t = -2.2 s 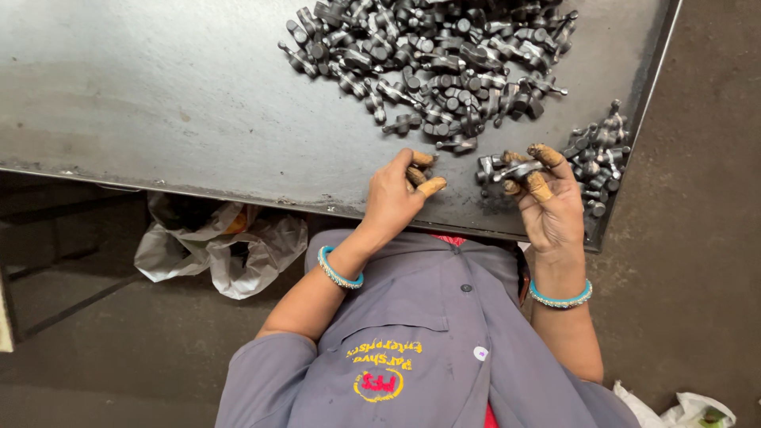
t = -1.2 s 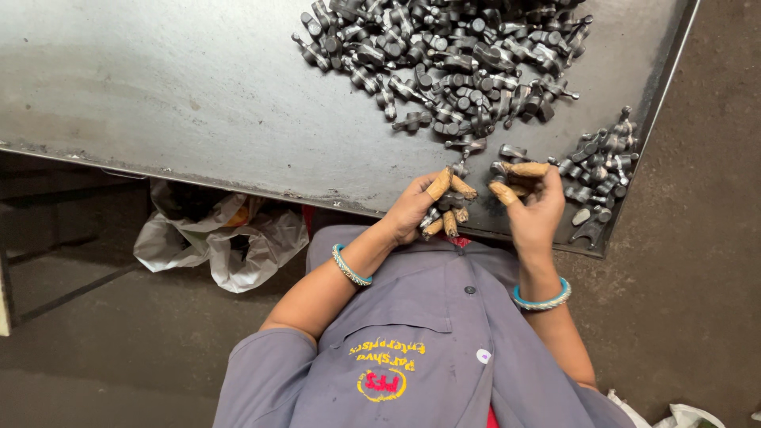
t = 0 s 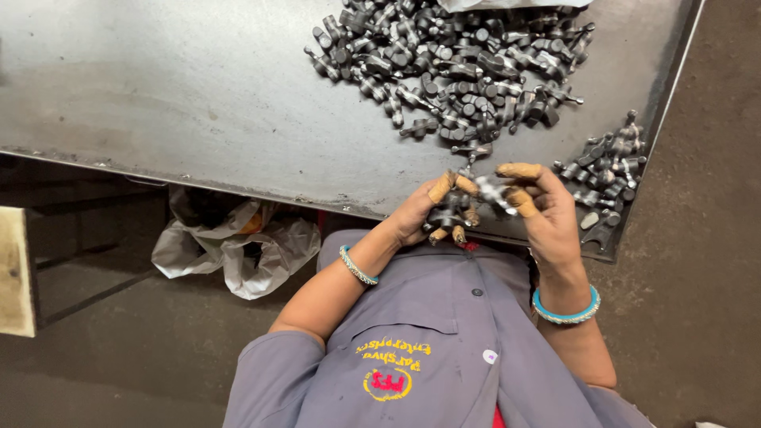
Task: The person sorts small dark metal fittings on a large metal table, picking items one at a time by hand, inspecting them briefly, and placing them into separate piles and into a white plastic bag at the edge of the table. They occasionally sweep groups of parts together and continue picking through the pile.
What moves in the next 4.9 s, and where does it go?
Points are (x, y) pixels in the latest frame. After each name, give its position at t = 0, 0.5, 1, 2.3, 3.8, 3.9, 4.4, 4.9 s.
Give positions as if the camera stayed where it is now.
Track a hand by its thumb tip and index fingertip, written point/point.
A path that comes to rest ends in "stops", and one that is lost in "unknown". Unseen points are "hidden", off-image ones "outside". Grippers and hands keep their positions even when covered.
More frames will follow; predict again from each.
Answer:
handful of dark metal fittings: (448, 212) (443, 212) (441, 209) (428, 200) hidden hidden hidden hidden
small dark metal fitting: (472, 151) (489, 181) (513, 189) hidden hidden hidden hidden hidden
small dark metal fitting: (419, 128) (419, 128) (419, 128) (419, 128) (419, 128) (419, 128) (419, 128) (443, 156)
small dark metal fitting: hidden hidden hidden hidden hidden hidden (479, 139) (509, 194)
left hand: (447, 175)/(476, 192) (441, 175)/(470, 192) (436, 175)/(467, 192) (410, 168)/(451, 171) unknown
right hand: (508, 189)/(510, 166) (491, 192)/(495, 163) (520, 191)/(529, 174) (497, 191)/(502, 177) (498, 194)/(498, 179) (492, 192)/(495, 174) (461, 156)/(477, 126) (514, 202)/(522, 180)

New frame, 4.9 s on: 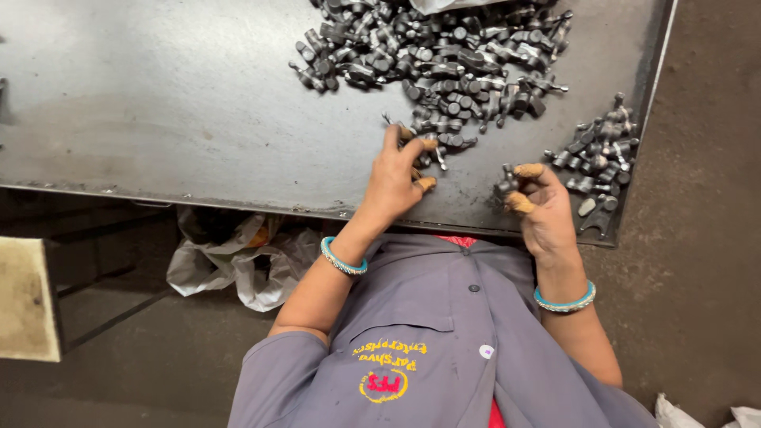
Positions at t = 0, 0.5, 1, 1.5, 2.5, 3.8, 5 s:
handful of dark metal fittings: (421, 158) (450, 180) (436, 193) (443, 193) (399, 170) (429, 182) (446, 181)
small dark metal fitting: (458, 143) (458, 143) (481, 146) (506, 169) hidden hidden hidden
left hand: (433, 182)/(434, 145) (468, 181)/(468, 167) (438, 171)/(454, 178) (448, 169)/(474, 178) (425, 168)/(419, 141) (427, 164)/(439, 161) (439, 167)/(453, 158)
right hand: (512, 195)/(518, 172) (522, 187)/(511, 169) (487, 159)/(493, 139) (518, 186)/(523, 162) (513, 176)/(518, 165) (502, 184)/(503, 173) (502, 175)/(502, 163)

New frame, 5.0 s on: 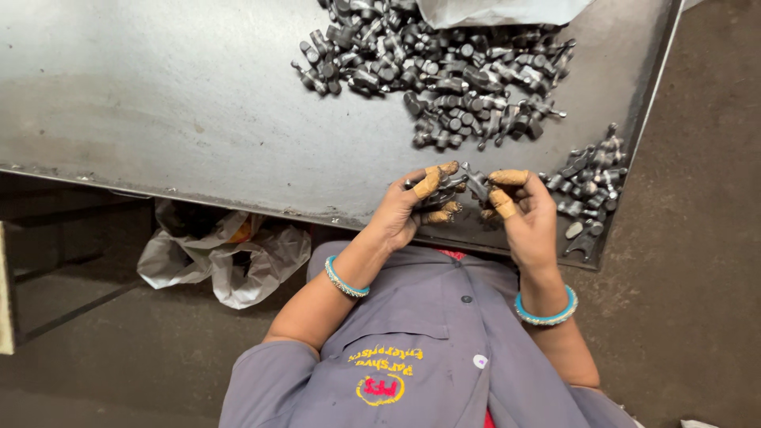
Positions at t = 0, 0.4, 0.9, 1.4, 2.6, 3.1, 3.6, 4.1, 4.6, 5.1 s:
handful of dark metal fittings: (438, 193) (463, 174) outside hidden hidden hidden hidden hidden hidden hidden
small dark metal fitting: hidden hidden (508, 135) (488, 197) hidden hidden hidden hidden hidden hidden
small dark metal fitting: hidden hidden hidden hidden hidden hidden (445, 204) (480, 202) (510, 201) hidden
left hand: (433, 178)/(446, 170) (457, 146)/(480, 137) outside (445, 178)/(444, 152) (434, 146)/(411, 88) (432, 174)/(415, 124) (432, 183)/(415, 138) (440, 188)/(418, 143) (459, 199)/(442, 160) (431, 174)/(449, 184)
right hand: (494, 192)/(494, 179) (503, 171)/(519, 150) (498, 150)/(512, 120) (492, 204)/(494, 184) (468, 179)/(472, 165) (503, 201)/(497, 184) (444, 218)/(454, 195) (471, 214)/(487, 196) (523, 203)/(523, 187) (469, 203)/(480, 180)

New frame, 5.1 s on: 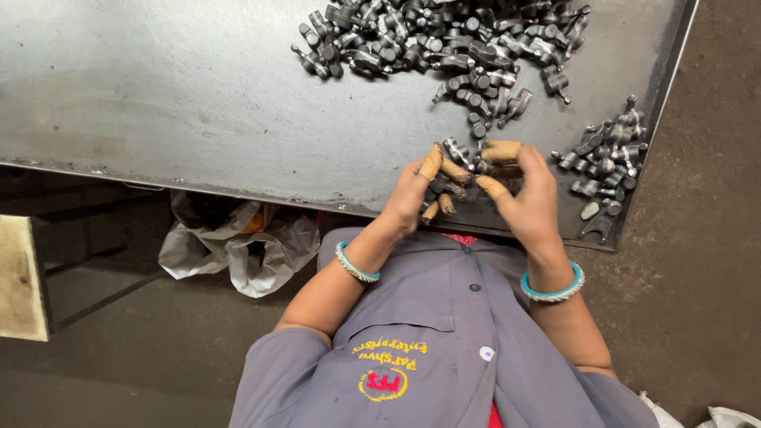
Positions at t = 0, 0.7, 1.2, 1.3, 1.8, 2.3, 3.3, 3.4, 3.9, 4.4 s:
handful of dark metal fittings: (445, 190) (439, 184) (452, 201) (447, 201) (442, 202) (437, 201) (428, 193) (431, 194) (437, 190) (428, 185)
small dark metal fitting: (478, 126) (478, 126) (478, 126) (478, 126) (500, 159) (493, 176) (469, 180) (471, 181) hidden hidden
small dark metal fitting: hidden hidden (471, 157) (471, 157) (471, 157) (471, 157) (480, 155) (492, 159) (451, 180) hidden
left hand: (439, 158)/(459, 168) (449, 176)/(450, 161) (452, 170)/(473, 180) (447, 169)/(469, 184) (442, 189)/(466, 191) (435, 180)/(463, 186) (412, 173)/(448, 167) (414, 175)/(451, 168) (420, 173)/(456, 163) (404, 170)/(444, 155)
right hand: (479, 186)/(491, 163) (528, 185)/(531, 171) (493, 176)/(496, 163) (485, 160)/(490, 142) (514, 176)/(502, 168) (499, 186)/(502, 161) (471, 165)/(490, 144) (490, 166)/(504, 146) (479, 178)/(484, 163) (468, 188)/(478, 170)

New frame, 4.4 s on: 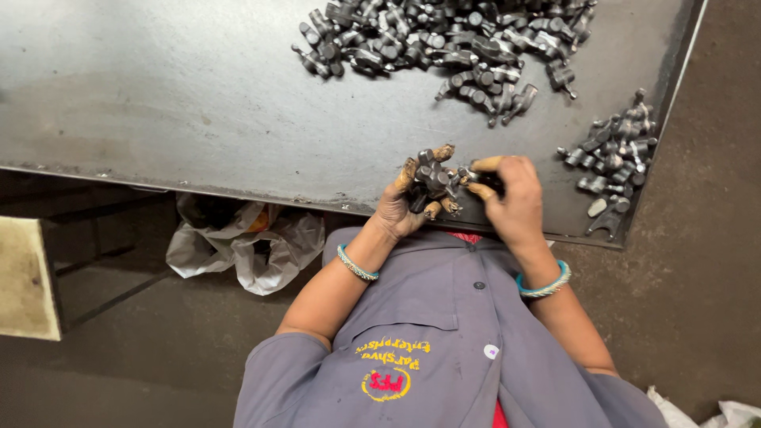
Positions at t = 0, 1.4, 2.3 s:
handful of dark metal fittings: (432, 183) outside hidden
left hand: (407, 168)/(447, 152) outside (444, 157)/(455, 108)
right hand: (473, 185)/(482, 167) (515, 170)/(525, 155) (486, 183)/(491, 167)

